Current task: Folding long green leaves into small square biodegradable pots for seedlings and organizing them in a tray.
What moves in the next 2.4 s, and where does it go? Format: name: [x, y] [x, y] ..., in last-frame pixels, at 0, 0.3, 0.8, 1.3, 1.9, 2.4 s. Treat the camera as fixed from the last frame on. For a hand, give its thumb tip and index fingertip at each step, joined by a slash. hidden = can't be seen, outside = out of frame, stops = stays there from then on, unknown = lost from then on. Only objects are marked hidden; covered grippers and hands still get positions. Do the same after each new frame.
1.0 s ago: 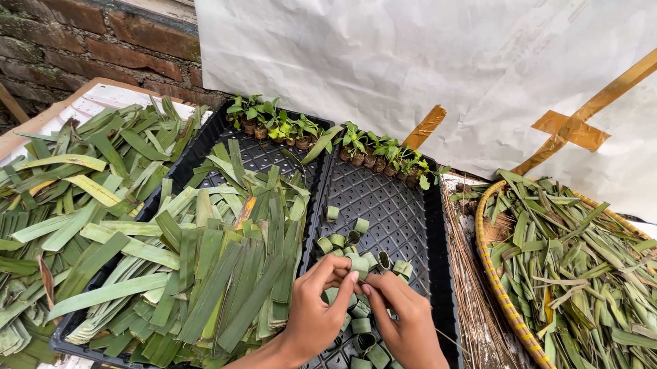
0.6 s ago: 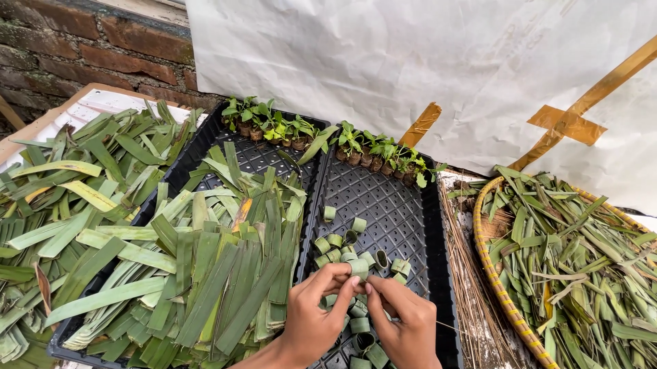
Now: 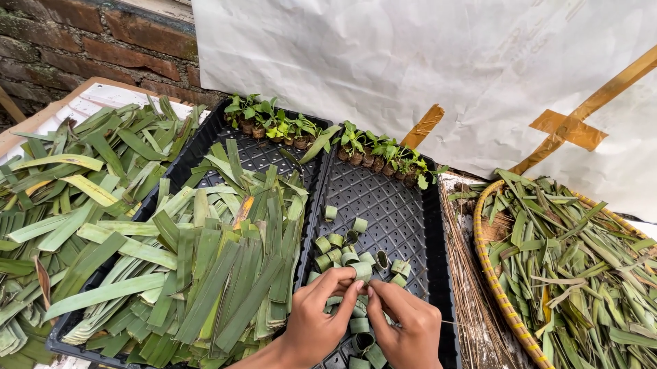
thin brown palm-rib stick: [448, 322] [446, 323] [453, 335] [444, 335] [437, 342] hidden
left hand: [357, 286]/[359, 279] [361, 288]/[361, 283] [360, 270]/[365, 274] [358, 271]/[363, 271] [356, 270]/[362, 266] [359, 278]/[363, 275]

